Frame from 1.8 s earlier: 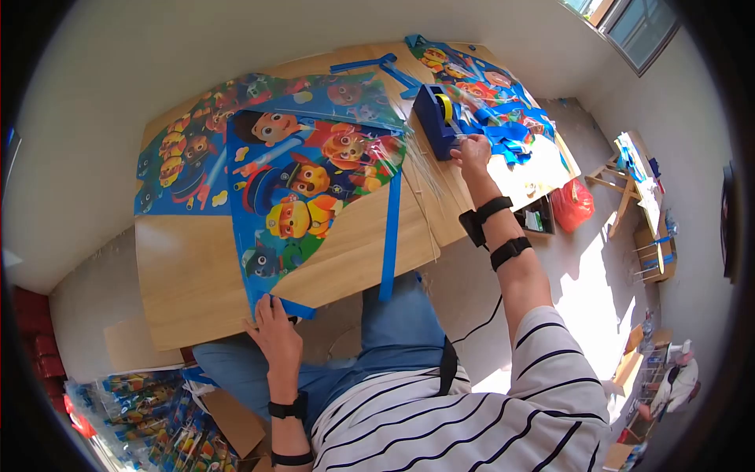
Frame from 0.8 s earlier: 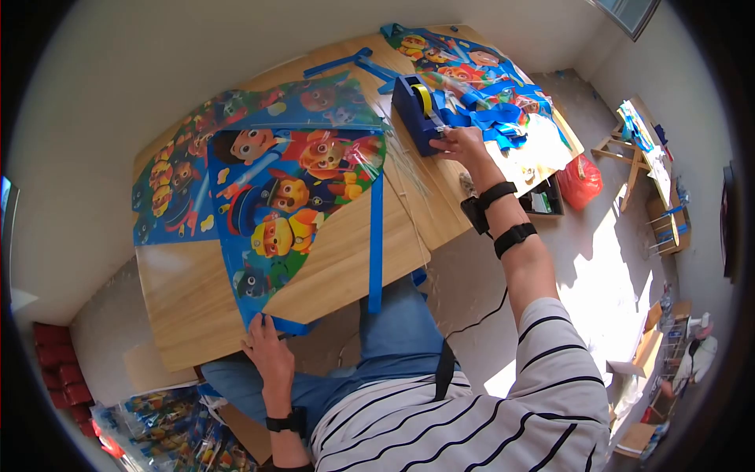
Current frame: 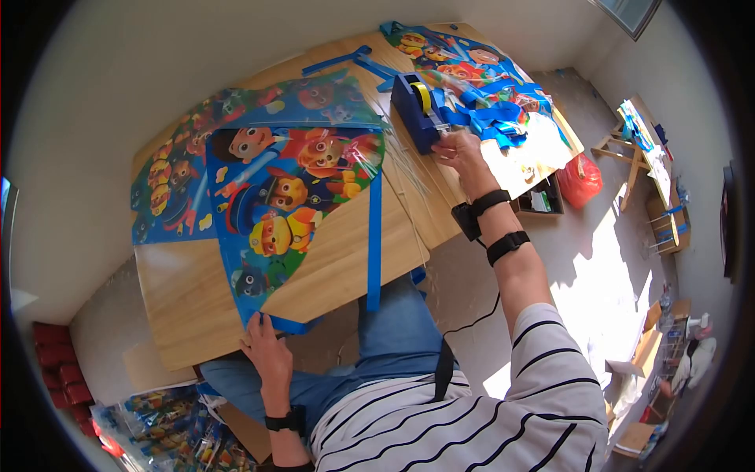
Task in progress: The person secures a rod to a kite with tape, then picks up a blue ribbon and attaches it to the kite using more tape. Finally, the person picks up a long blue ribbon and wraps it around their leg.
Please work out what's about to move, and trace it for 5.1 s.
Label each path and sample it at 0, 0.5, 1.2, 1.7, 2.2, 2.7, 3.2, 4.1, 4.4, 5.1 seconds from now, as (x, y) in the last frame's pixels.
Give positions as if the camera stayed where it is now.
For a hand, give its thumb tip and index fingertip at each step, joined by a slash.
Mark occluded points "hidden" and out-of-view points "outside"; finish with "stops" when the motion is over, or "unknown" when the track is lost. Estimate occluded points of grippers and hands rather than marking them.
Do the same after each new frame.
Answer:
blue cartoon-print kite: (285, 186) (286, 187) (265, 198) (256, 208) (255, 209) (254, 210) (256, 208) (251, 213) (256, 209) (263, 204)
left hand: (280, 341)/(265, 319) (281, 342)/(265, 320) (279, 338)/(260, 319) (279, 336)/(258, 319) (280, 337)/(259, 322) (278, 346)/(254, 327) stops
right hand: (441, 131)/(442, 133) (440, 137)/(442, 138) (254, 280)/(257, 275) (249, 308)/(250, 306) (252, 308)/(250, 302) (252, 309)/(250, 301) (252, 316)/(249, 302) (237, 299)/(245, 292) (249, 306)/(249, 300) (242, 307)/(244, 297)

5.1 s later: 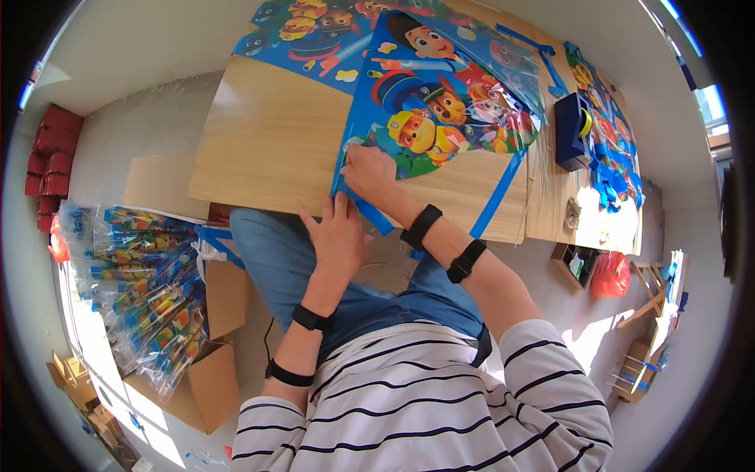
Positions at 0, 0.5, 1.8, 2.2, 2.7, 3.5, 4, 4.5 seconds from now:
blue cartoon-print kite: (442, 100) (406, 83) (388, 103) (395, 107) (398, 100) stops
long blue ribbon: hidden hidden hidden hidden hidden (639, 179) (502, 230) (472, 231)
left hand: (363, 237)/(348, 201) (284, 157)/(261, 138) (347, 140)/(333, 107) (349, 156)/(338, 118) (349, 194)/(346, 158) (431, 195)/(435, 166) (490, 209)/(500, 189) (470, 219)/(472, 203)
right hand: (345, 175)/(353, 166) (478, 197)/(486, 182) (433, 198)/(447, 165) (435, 203)/(451, 173) (526, 207)/(530, 211) (614, 169)/(618, 166) (510, 255)/(522, 224) (510, 282)/(511, 261)

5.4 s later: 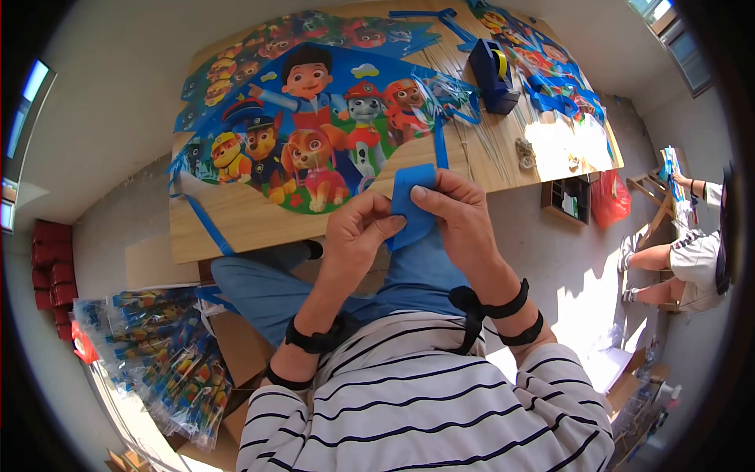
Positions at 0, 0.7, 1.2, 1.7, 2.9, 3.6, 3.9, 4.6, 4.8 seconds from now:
long blue ribbon: (412, 206) (418, 206) (419, 201) (416, 200) (370, 210) (179, 234) (176, 224) (190, 218) (258, 199)
long blue ribbon: hidden hidden hidden hidden (436, 219) (424, 268) (426, 262) (430, 265) (448, 274)
left hand: (400, 220)/(395, 217) (409, 220)/(395, 214) (406, 199)/(399, 204) (400, 197)/(399, 202) (348, 175)/(352, 180) (89, 214)/(96, 204) (99, 206)/(106, 195) (110, 188)/(117, 177) (222, 160)/(226, 155)
right hand: (418, 190)/(407, 181) (427, 185)/(418, 177) (428, 178)/(420, 172) (427, 179)/(418, 174) (444, 178)/(435, 176) (503, 287)/(501, 289) (497, 295)/(497, 297) (461, 314)/(458, 318) (486, 255)/(481, 253)

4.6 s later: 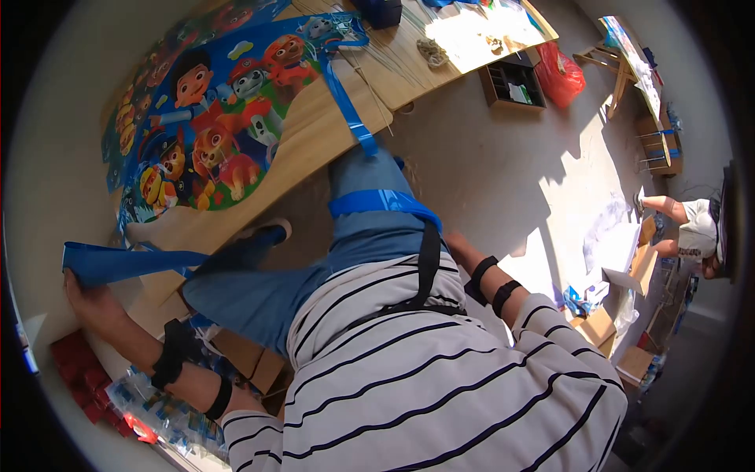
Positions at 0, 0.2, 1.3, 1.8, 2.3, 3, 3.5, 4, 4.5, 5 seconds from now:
long blue ribbon: (136, 262) (165, 217) (372, 185) (372, 185) (380, 188) (296, 155) (270, 209) (262, 237) (261, 233) (266, 241)
long blue ribbon: hidden hidden hidden hidden (445, 139) (390, 112) (366, 139) (371, 147) (352, 204) (349, 200)
left hand: (67, 274)/(69, 262) (120, 202)/(124, 196) (363, 184)/(360, 188) (363, 182)/(361, 188) (372, 185)/(366, 187) (251, 189)/(260, 184) (256, 224)/(265, 223) (224, 251)/(226, 249) (245, 240)/(244, 243) (255, 236)/(251, 236)
right hand: (434, 239)/(433, 245) (427, 170)/(423, 170) (407, 168)/(408, 168) (412, 168)/(413, 166) (507, 136)/(500, 138) (393, 153)/(325, 131) (320, 249)/(287, 205) (383, 163)/(372, 155) (424, 192)/(421, 191) (417, 180)/(409, 175)

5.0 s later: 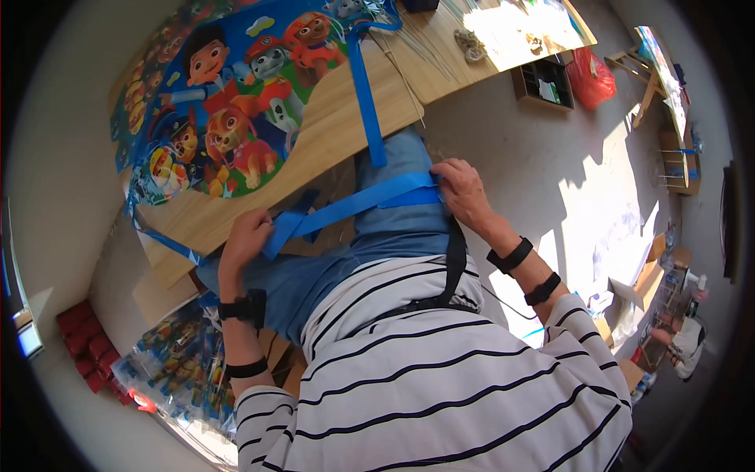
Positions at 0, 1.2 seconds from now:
long blue ribbon: (372, 197) (399, 189)

